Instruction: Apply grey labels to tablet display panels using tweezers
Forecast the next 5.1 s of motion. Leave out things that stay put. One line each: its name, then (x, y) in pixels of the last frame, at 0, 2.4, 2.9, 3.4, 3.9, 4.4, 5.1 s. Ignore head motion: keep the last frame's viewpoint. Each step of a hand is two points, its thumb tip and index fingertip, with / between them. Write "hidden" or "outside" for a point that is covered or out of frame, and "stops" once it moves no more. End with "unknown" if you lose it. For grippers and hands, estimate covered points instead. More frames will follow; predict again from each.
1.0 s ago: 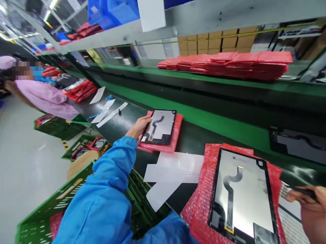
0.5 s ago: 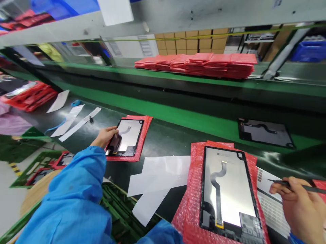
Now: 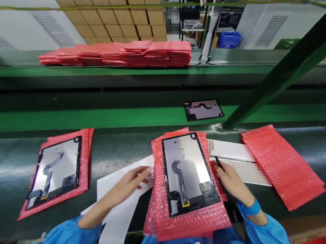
black tweezers: (220, 165) (209, 159) (213, 167) (235, 144) (228, 142) stops
tablet display panel with flex cable: (204, 110) hidden (151, 136) (172, 160) (183, 173) (182, 174) (181, 177)
red bubble wrap bag: (283, 166) (174, 159) (186, 182) (183, 180) (184, 179) (183, 179) (185, 173)
right hand: (214, 165)/(209, 165) (197, 164)/(204, 149) (203, 174)/(204, 153) (234, 135)/(229, 143) (223, 140)/(222, 146) stops

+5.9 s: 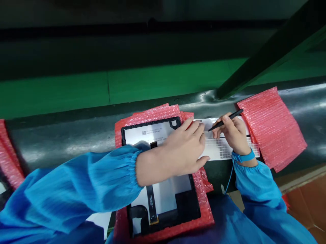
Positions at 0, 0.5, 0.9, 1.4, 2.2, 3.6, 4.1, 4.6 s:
black tweezers: (226, 120) (204, 132) (204, 134) (204, 134) (233, 138) (223, 147) (171, 144) (135, 146)
tablet display panel with flex cable: (160, 178) (163, 174) (163, 173) (162, 174) (160, 173) (158, 174) (164, 177) (168, 176)
left hand: (207, 159)/(197, 139) (182, 178)/(182, 163) (184, 177)/(184, 159) (185, 177)/(184, 160) (184, 175)/(185, 153) (169, 193)/(174, 175) (169, 208)/(163, 172) (163, 202)/(168, 173)
right hand: (223, 115)/(218, 123) (199, 128)/(198, 134) (198, 130)/(198, 137) (197, 131)/(197, 137) (226, 136)/(222, 139) (218, 144)/(216, 150) (159, 144)/(166, 150) (120, 148)/(135, 152)

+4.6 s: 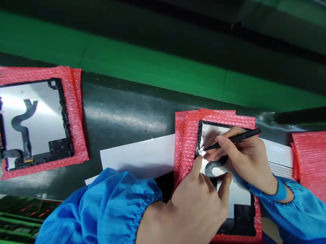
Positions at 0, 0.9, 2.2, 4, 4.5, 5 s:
black tweezers: (232, 140) (233, 136) (284, 149) hidden hidden (291, 146)
tablet display panel with flex cable: (225, 178) (226, 177) (228, 179) hidden hidden (57, 121)
red bubble wrap bag: (224, 178) (224, 178) (227, 186) hidden hidden (55, 123)
left hand: (212, 200)/(222, 174) (215, 197)/(220, 177) (225, 166)/(206, 144) unknown
right hand: (216, 137)/(220, 145) (220, 134)/(219, 142) (313, 144)/(274, 144) unknown

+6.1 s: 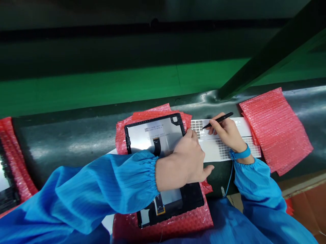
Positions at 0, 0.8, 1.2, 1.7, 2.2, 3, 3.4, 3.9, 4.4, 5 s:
black tweezers: (218, 121) (203, 128) (200, 130) (200, 129) (201, 129) (228, 135) (224, 135) (223, 134) (227, 134) (135, 146)
tablet display panel on red bubble wrap: (162, 163) (164, 169) (163, 169) (163, 168) (163, 168) (161, 167) (160, 167) (160, 166) (160, 168) (166, 174)
left hand: (212, 168)/(191, 153) (190, 188)/(189, 167) (188, 179)/(188, 158) (187, 177)/(188, 157) (189, 177)/(186, 152) (187, 174)/(185, 148) (189, 172)/(184, 148) (189, 173)/(184, 148) (181, 208)/(181, 173) (169, 202)/(163, 168)
right hand: (210, 120)/(211, 124) (196, 127)/(199, 134) (193, 129)/(197, 136) (192, 128)/(196, 135) (193, 128)/(197, 135) (220, 133)/(222, 136) (215, 136)/(217, 137) (214, 134)/(217, 137) (219, 130)/(221, 137) (118, 149)/(136, 151)

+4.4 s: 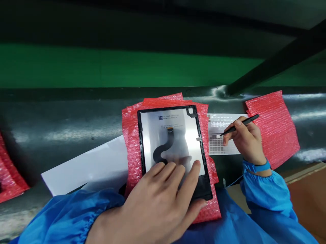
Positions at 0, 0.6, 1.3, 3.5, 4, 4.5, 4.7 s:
black tweezers: (239, 125) (156, 128) (156, 126) (252, 118) (232, 114) (227, 113) (227, 113)
tablet display panel on red bubble wrap: (173, 155) (177, 162) (176, 162) hidden outside stops
left hand: (197, 193)/(196, 160) (178, 189)/(173, 156) (172, 185)/(173, 160) unknown
right hand: (234, 120)/(232, 129) (137, 131)/(153, 135) (142, 127)/(153, 133) (248, 110)/(241, 114) (225, 112)/(224, 114) (220, 111)/(220, 114) (219, 111)/(220, 115)

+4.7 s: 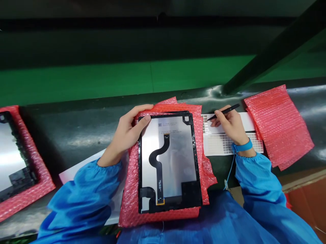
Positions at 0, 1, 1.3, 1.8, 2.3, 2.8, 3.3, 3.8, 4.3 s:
black tweezers: (224, 113) (213, 131) (214, 131) (214, 130) (214, 130) (237, 133) (229, 131) stops
left hand: (152, 115)/(153, 108) (194, 170)/(195, 153) (194, 171)/(196, 152) (193, 171)/(195, 151) (193, 170)/(195, 148) (193, 168)/(193, 146) (194, 167)/(193, 145) (194, 167)/(193, 145) (196, 171)/(194, 148)
right hand: (214, 111)/(218, 115) (206, 129)/(209, 136) (207, 128)/(209, 136) (206, 128)/(209, 136) (206, 127)/(208, 134) (228, 132)/(229, 135) (219, 130)/(221, 134) (221, 128)/(223, 133) (221, 130)/(224, 134)

